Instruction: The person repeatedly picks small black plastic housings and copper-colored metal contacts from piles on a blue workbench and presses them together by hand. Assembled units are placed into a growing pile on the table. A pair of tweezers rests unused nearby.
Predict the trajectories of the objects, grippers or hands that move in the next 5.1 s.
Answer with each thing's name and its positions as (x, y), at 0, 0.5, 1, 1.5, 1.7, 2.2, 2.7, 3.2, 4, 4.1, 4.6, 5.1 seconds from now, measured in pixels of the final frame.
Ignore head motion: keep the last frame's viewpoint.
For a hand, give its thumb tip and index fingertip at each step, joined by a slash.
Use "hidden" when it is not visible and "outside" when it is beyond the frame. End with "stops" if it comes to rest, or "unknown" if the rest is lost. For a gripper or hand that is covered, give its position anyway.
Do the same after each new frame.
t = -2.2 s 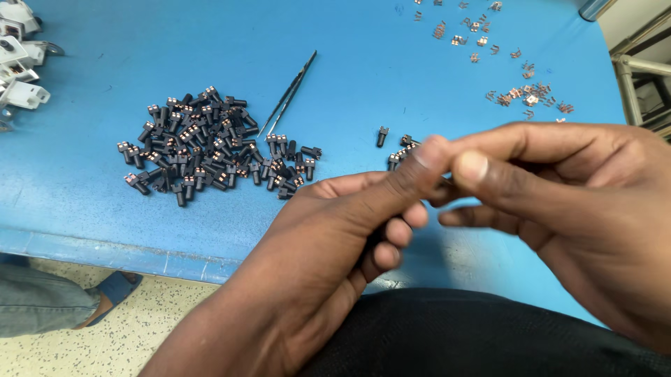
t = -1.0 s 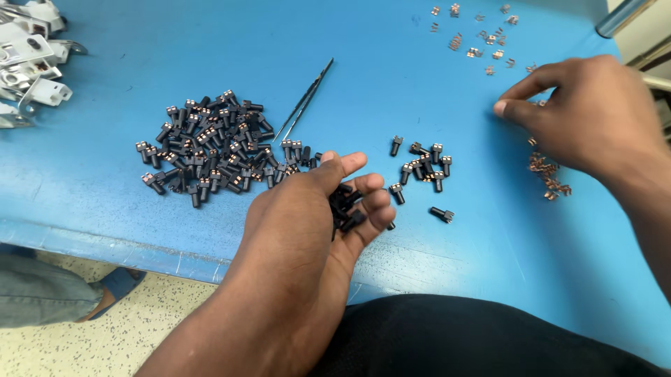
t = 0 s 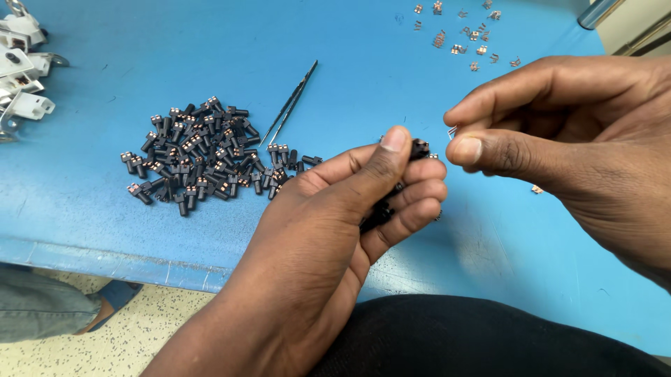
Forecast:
handful of black plastic housings: (379, 213) (372, 223) (384, 200) (371, 200) (362, 201) (353, 203) (358, 200) (356, 206) (362, 203) (363, 205) (360, 216) (352, 206)
black plastic housing: (418, 149) (417, 155) (409, 107) (433, 180) (433, 180) (433, 180) (433, 180) (433, 180) hidden hidden hidden hidden
black plastic housing: hidden hidden hidden hidden hidden hidden (400, 138) (408, 141) (419, 131) (425, 133) (428, 155) hidden
copper contact: (452, 132) (423, 144) hidden hidden hidden hidden hidden hidden hidden hidden hidden hidden
copper contact: hidden hidden hidden hidden hidden hidden hidden (443, 91) (422, 126) (428, 129) hidden hidden
left hand: (398, 138)/(423, 168) (394, 140)/(418, 184) (387, 111)/(414, 136) (359, 160)/(375, 164) (325, 146)/(357, 178) (348, 154)/(373, 152) (377, 133)/(401, 145) (387, 138)/(410, 150) (393, 130)/(420, 136) (395, 132)/(425, 138) (376, 170)/(394, 177) (354, 172)/(360, 156)
right hand: (463, 139)/(462, 123) (432, 144)/(430, 131) (418, 127)/(422, 96) (510, 125)/(501, 116) (520, 105)/(521, 91) (427, 103)/(430, 92) (441, 102)/(444, 99) (470, 93)/(460, 86) (451, 109)/(421, 129) (447, 108)/(418, 135) (438, 144)/(432, 136) (422, 94)/(422, 84)

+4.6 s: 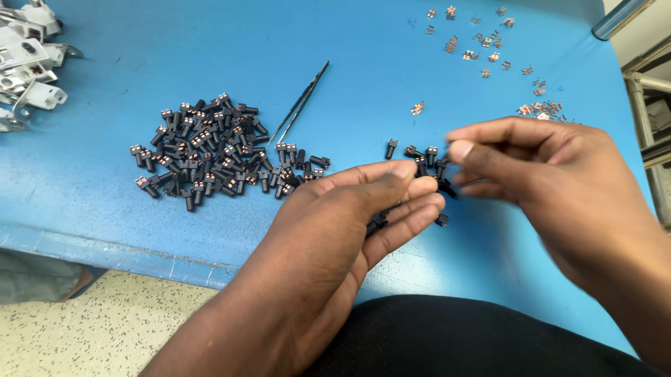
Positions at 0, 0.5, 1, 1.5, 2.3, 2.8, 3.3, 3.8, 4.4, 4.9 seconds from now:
handful of black plastic housings: (376, 222) (368, 211) (359, 200) (357, 200) (353, 200) (350, 239) (347, 287) (388, 288) (429, 324) hidden
black plastic housing: hidden hidden hidden hidden (389, 143) (432, 152) (444, 209) (459, 192) hidden hidden
black plastic housing: hidden hidden hidden hidden hidden hidden hidden hidden (455, 252) (407, 221)
copper contact: (417, 108) (415, 105) (417, 104) (417, 140) hidden hidden hidden hidden hidden hidden
copper contact: hidden hidden hidden hidden (442, 106) (444, 133) (438, 199) hidden hidden hidden
left hand: (395, 175)/(411, 183) (371, 177)/(376, 161) (369, 158)/(385, 159) (357, 161)/(364, 162) (372, 136)/(388, 150) (412, 156)/(432, 145) (418, 218)/(430, 221) (413, 239)/(403, 210) (443, 257)/(446, 245) (334, 156)/(372, 170)
right hand: (456, 151)/(449, 143) (438, 100)/(437, 90) (430, 108)/(441, 101) (477, 127)/(482, 115) (463, 94)/(447, 103) (473, 120)/(442, 127) (469, 201)/(445, 189) (477, 177)/(473, 173) (483, 134)/(482, 117) (460, 125)/(451, 135)

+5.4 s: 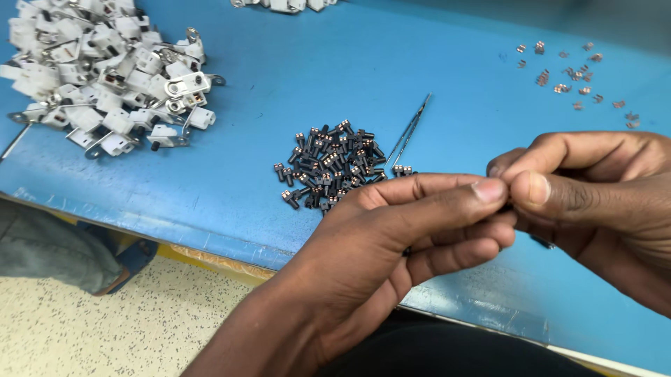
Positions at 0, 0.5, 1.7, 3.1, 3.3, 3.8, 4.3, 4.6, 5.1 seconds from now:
black plastic housing: hidden hidden (498, 256) (560, 223) (569, 214) (596, 196) (612, 249) (555, 227) hidden
left hand: (474, 194)/(494, 206) (500, 195)/(510, 201) (512, 148)/(487, 164) (554, 238)/(550, 228) (560, 223)/(557, 217) (588, 208)/(576, 205) (632, 265)/(609, 255) (561, 249)/(546, 250) (496, 261)/(475, 217)
right hand: (525, 182)/(511, 199) (518, 192)/(497, 182) (525, 263)/(505, 242) (583, 156)/(588, 144) (575, 105)/(580, 94) (606, 110)/(595, 111) (603, 230)/(587, 216) (578, 241)/(555, 221) (583, 175)/(579, 171)

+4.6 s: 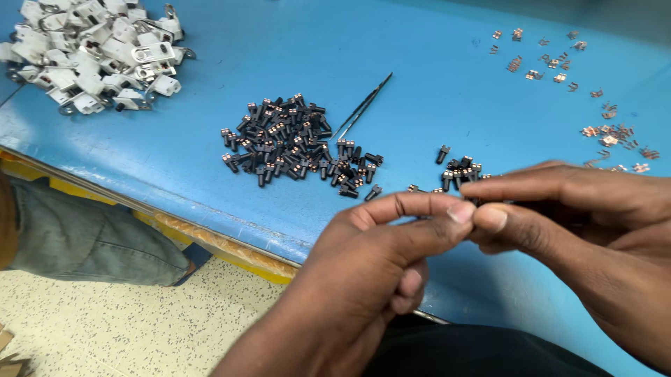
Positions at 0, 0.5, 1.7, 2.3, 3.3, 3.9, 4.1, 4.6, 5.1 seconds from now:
black plastic housing: hidden hidden (483, 184) (468, 182) (518, 182) hidden hidden hidden (511, 187)
copper contact: hidden hidden (516, 180) hidden (526, 183) (506, 228) (521, 212) hidden hidden
left hand: (460, 218)/(460, 223) (415, 233)/(411, 193) (460, 183)/(472, 186) (456, 184)/(457, 184) (497, 177)/(517, 190) (486, 221)/(493, 227) (495, 207)/(509, 215) (480, 211)/(486, 220) (484, 231)/(489, 251)
right hand: (503, 220)/(488, 201) (554, 168)/(554, 165) (530, 169)/(528, 164) (523, 176)/(529, 171) (549, 170)/(517, 167) (519, 221)/(509, 207) (541, 206)/(526, 197) (526, 233)/(500, 204) (519, 198)/(507, 164)

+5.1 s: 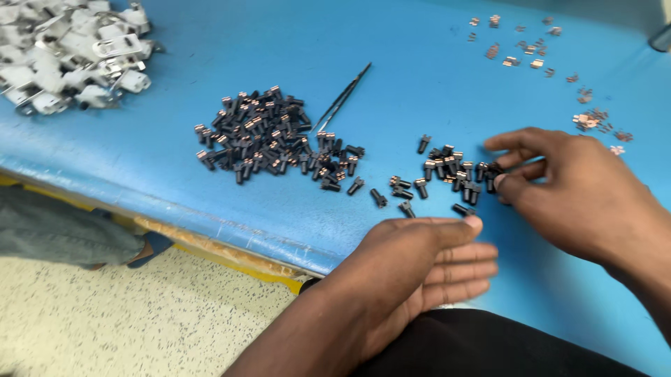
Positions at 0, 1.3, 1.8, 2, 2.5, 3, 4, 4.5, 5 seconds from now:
handful of black plastic housings: hidden hidden hidden hidden hidden (471, 143) (436, 240) (417, 248) (428, 250)
black plastic housing: hidden hidden hidden hidden hidden hidden (483, 197) (467, 192) (497, 173)
left hand: (469, 218)/(475, 238) (424, 15)/(420, 25) (416, 23)/(417, 34) (420, 21)/(425, 33) (440, 50)/(459, 54) (464, 94)/(512, 84) (468, 178)/(481, 191) (449, 183)/(461, 189) (466, 179)/(488, 178)
right hand: (502, 183)/(490, 150) outside unknown

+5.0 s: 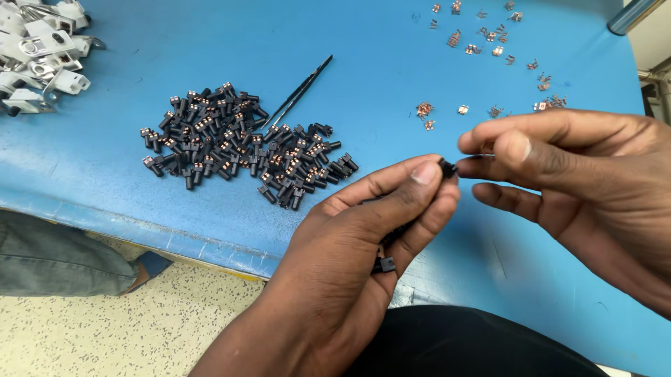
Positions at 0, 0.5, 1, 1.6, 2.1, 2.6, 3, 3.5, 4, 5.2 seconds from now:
handful of black plastic housings: (386, 249) (349, 292) (334, 248) (353, 245) (360, 237) (355, 239) (319, 221) (329, 227) (324, 239) (335, 243)
black plastic housing: (447, 169) (437, 212) (397, 175) hidden hidden hidden (384, 190) (384, 190) (384, 190) hidden
black plastic housing: hidden hidden hidden (378, 179) (390, 160) (385, 165) (398, 192) stops
copper contact: hidden hidden hidden (424, 111) (400, 161) hidden hidden hidden hidden hidden
left hand: (419, 174)/(444, 172) (410, 220)/(426, 220) (325, 194)/(352, 202) (353, 154)/(379, 182) (367, 141)/(394, 164) (367, 150)/(391, 167) (300, 177)/(334, 174) (316, 183)/(345, 186) (316, 200)/(340, 196) (341, 172)/(359, 170)
right hand: (511, 138)/(484, 144) (460, 200)/(450, 197) (405, 167)/(400, 165) (432, 115)/(429, 117) (424, 144)/(399, 148) (406, 168)/(395, 150) (426, 157)/(419, 155) (462, 62)/(449, 54) (489, 76)/(478, 76) (418, 127)/(420, 116)

